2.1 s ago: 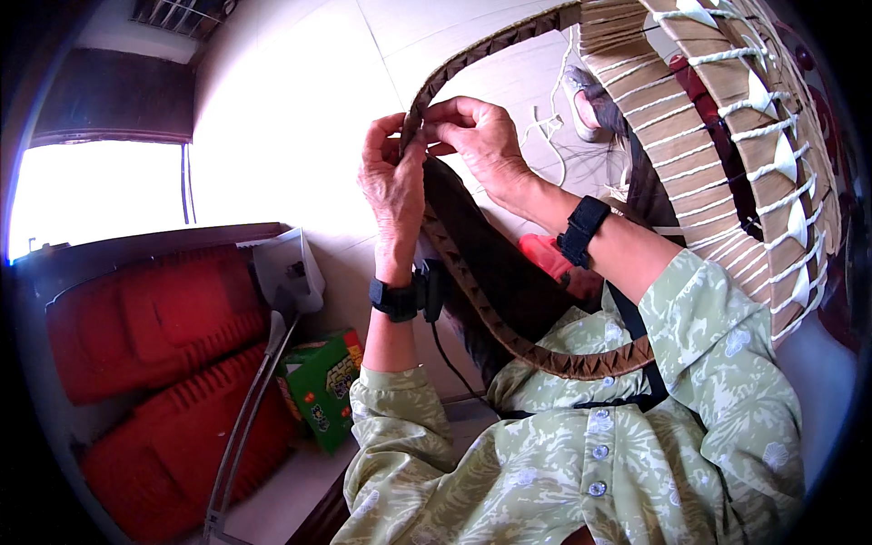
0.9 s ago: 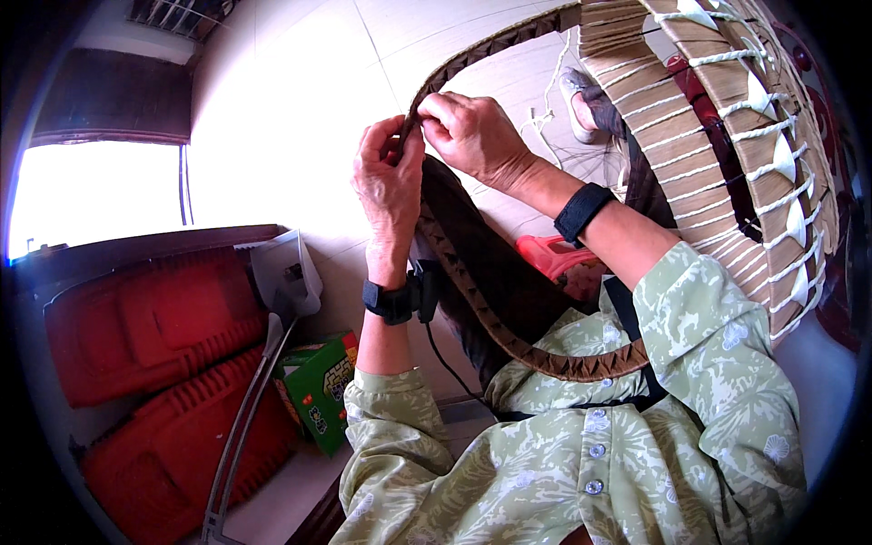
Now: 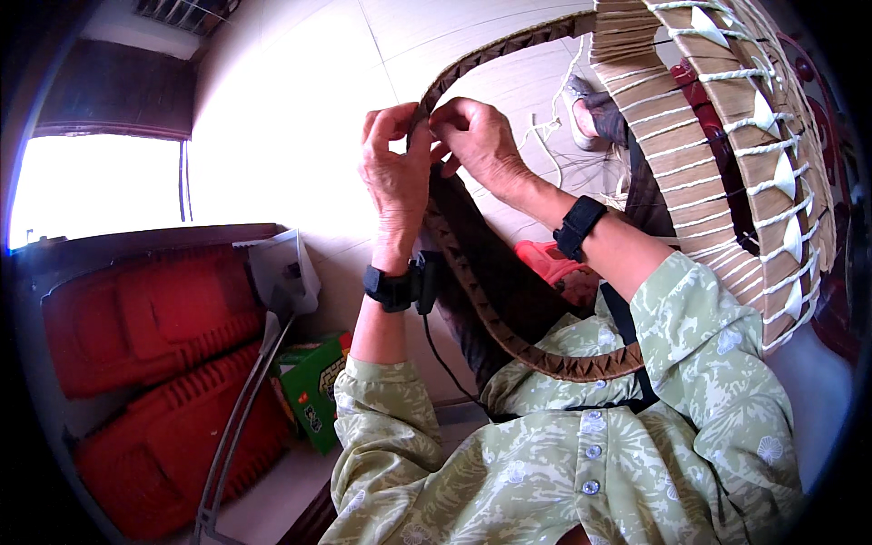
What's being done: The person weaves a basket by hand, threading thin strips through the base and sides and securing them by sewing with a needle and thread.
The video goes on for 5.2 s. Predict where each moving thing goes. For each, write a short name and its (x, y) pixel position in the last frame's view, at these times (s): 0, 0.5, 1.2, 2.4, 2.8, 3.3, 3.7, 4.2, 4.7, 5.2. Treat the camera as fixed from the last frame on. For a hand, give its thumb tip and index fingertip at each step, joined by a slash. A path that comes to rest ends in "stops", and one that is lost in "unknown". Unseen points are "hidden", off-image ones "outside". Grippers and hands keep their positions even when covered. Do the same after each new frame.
right hand: (435, 121)/(431, 125) (432, 123)/(433, 126) (434, 107)/(435, 103) (435, 122)/(430, 123) (432, 123)/(432, 119) (425, 129)/(436, 118) (422, 124)/(429, 109) (441, 120)/(442, 110) (441, 115)/(440, 113) (433, 108)/(435, 105)

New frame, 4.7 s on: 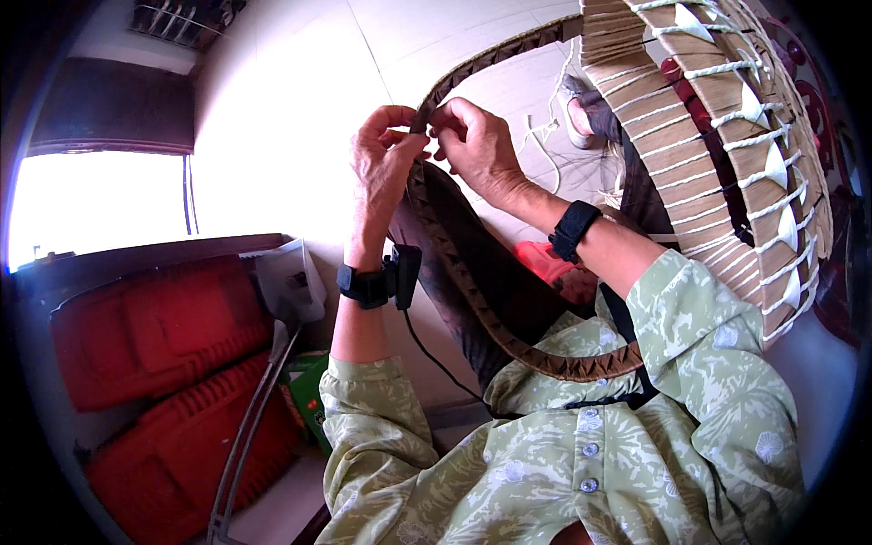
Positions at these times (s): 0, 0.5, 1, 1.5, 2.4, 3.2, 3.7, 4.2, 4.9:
woven basket with brown handle: (703, 158) (702, 159) (703, 161) (701, 169) (690, 169) (687, 167) (696, 169) stops
left hand: (419, 138)/(417, 117) (410, 135)/(412, 119) (421, 127)/(413, 114) (412, 128)/(405, 124) (402, 142)/(393, 134) (400, 144)/(387, 139) (399, 144)/(389, 136) (400, 145)/(394, 135) (398, 140)/(389, 128)
right hand: (435, 123)/(434, 121) (426, 117)/(428, 114) (431, 119)/(431, 124) (428, 138)/(426, 143) (411, 136)/(409, 133) (423, 138)/(410, 134) (418, 130)/(420, 131) (411, 125)/(415, 122) (409, 120)/(414, 116)

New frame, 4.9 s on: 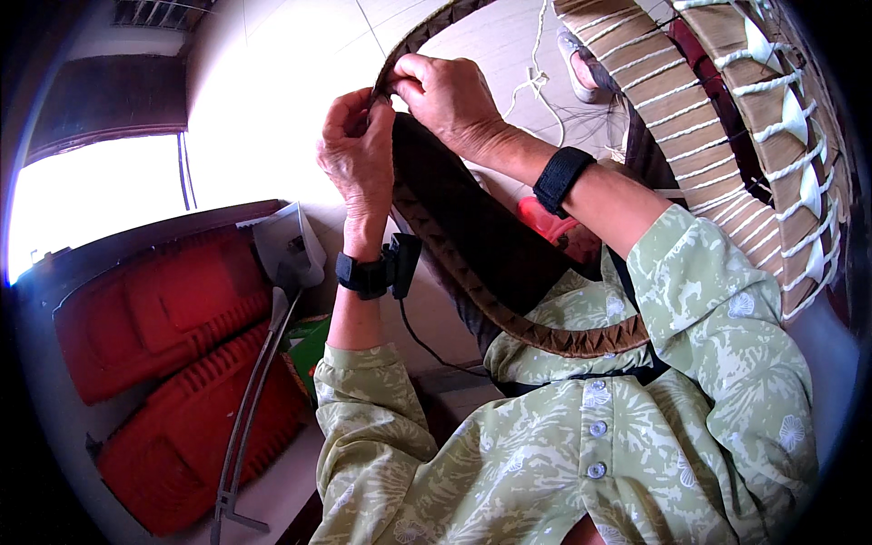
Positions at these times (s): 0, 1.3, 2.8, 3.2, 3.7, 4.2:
woven basket with brown handle: (711, 128) (712, 122) (704, 112) (700, 119) stops
right hand: (392, 81)/(397, 76) (398, 84)/(402, 77) (395, 131)/(396, 100) (391, 102)/(395, 90) (398, 86)/(398, 80) (401, 141)/(397, 114)

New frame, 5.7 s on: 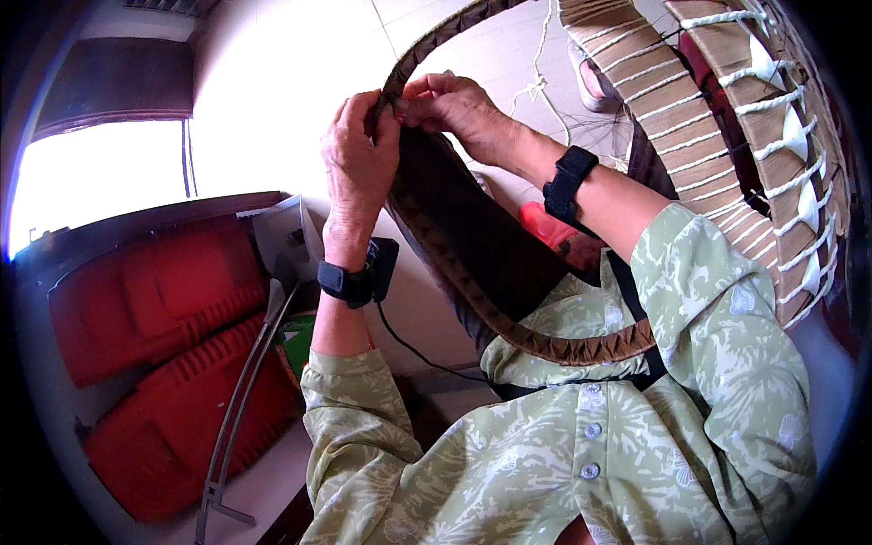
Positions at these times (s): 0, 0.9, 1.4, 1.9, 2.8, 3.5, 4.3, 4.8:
woven basket with brown handle: (711, 139) (709, 135) (710, 136) (707, 134) (707, 128) (706, 129) (713, 129) (706, 102)
left hand: (388, 109)/(381, 96) (393, 101)/(383, 91) (396, 103)/(392, 90) (389, 101)/(390, 85) (399, 96)/(394, 86) (402, 95)/(394, 89) (397, 94)/(394, 85) (393, 99)/(392, 91)
right hand: (401, 105)/(400, 100) (406, 95)/(403, 95) (406, 80)/(411, 77) (407, 83)/(413, 82) (406, 81)/(404, 84) (417, 95)/(416, 94) (408, 85)/(415, 81) (409, 95)/(416, 93)

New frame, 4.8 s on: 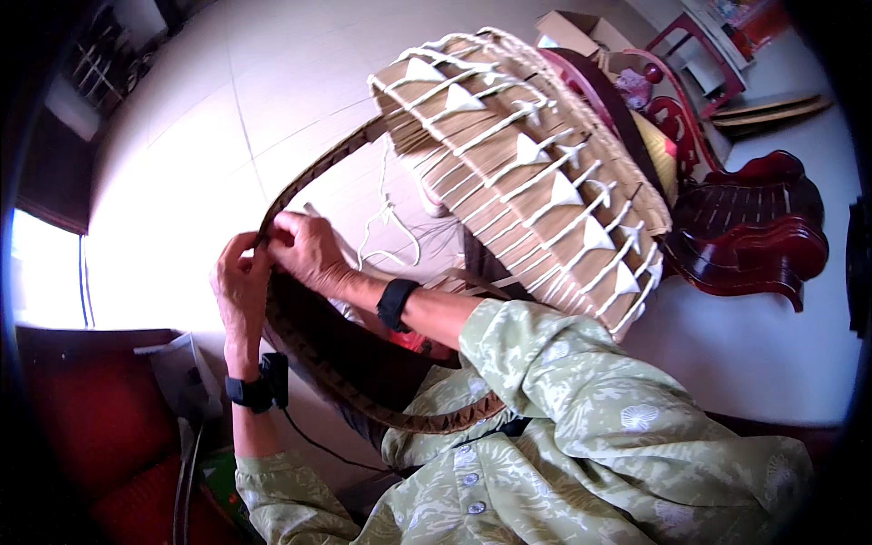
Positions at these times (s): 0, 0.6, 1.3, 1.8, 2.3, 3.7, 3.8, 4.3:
woven basket with brown handle: (518, 184) (503, 174) (514, 182) (520, 204) (522, 206) (525, 212) stops
left hand: (258, 245)/(257, 237) (257, 252)/(255, 256) (261, 256)/(254, 248) (260, 265)/(254, 255) (262, 247)/(256, 248) stops
right hand: (270, 241)/(276, 238) (269, 271)/(270, 258) (270, 245)/(270, 243) (270, 257)/(273, 251) (271, 247)/(273, 245) (270, 244)/(268, 242) stops

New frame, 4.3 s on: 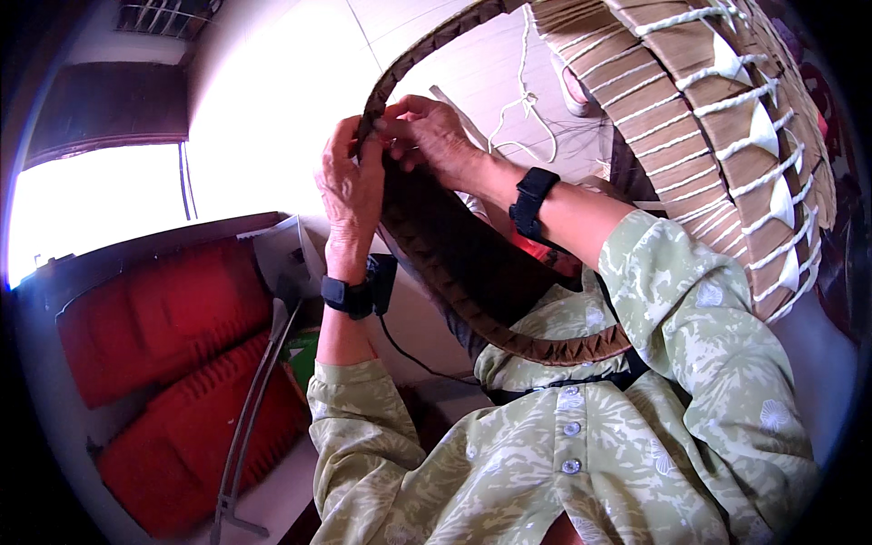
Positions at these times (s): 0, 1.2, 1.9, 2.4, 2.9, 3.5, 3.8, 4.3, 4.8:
woven basket with brown handle: (692, 136) (688, 104) (733, 121) (522, 110) (500, 142) (453, 169) (429, 131) (536, 240) (532, 240)
left hand: (372, 133)/(369, 122) (380, 128)/(368, 119) (733, 277)/(739, 217) (403, 81)/(430, 51) (417, 11)/outside (195, 185)/(230, 147) (187, 222)/(202, 192) (351, 205)/(333, 175) (308, 192)/(328, 163)
right hand: (377, 123)/(379, 120) (792, 74)/(760, 53) (777, 43)/(734, 27) (678, 121)/(621, 135) (704, 183)/(728, 123) (646, 86)/(649, 44) (645, 6)/outside (731, 251)/(737, 205) (758, 262)/(738, 218)

